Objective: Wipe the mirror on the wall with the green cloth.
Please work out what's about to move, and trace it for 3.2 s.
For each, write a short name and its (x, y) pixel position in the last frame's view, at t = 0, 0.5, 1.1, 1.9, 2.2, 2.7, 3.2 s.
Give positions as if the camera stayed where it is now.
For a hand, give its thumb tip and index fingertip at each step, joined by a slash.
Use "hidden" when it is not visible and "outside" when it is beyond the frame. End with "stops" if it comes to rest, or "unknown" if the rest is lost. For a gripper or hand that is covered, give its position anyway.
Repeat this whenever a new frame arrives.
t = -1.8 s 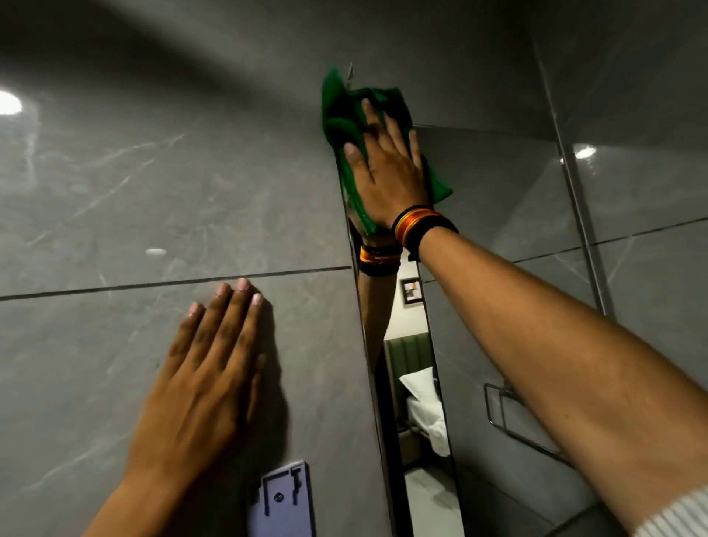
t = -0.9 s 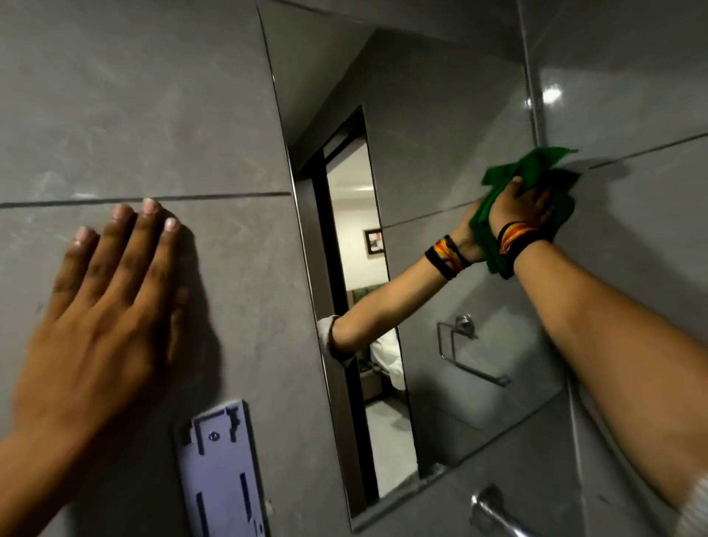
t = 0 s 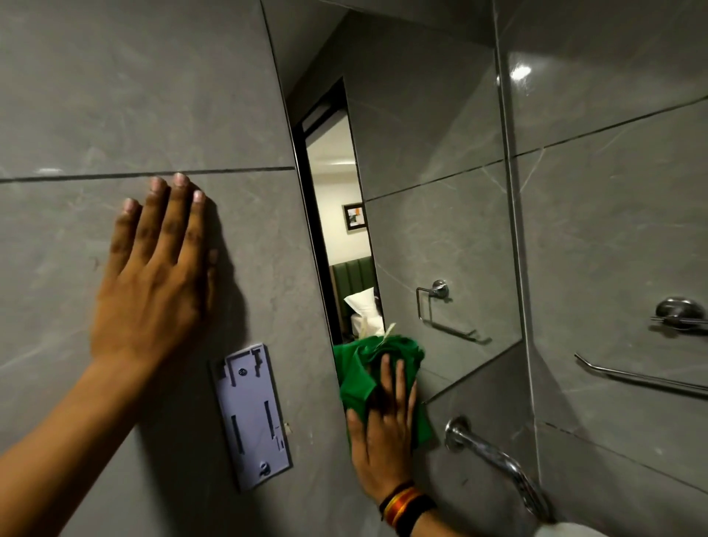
green cloth: (378, 382) (387, 240) (317, 84) (219, 215) (215, 226) outside outside
left hand: (211, 256)/(188, 192) (207, 255)/(186, 192) (207, 253)/(188, 192) (47, 319)/outside (37, 326)/outside outside outside
right hand: (354, 402)/(371, 361) (370, 242)/(392, 219) (321, 120)/(299, 31) (228, 262)/(202, 161) (226, 267)/(199, 163) outside outside

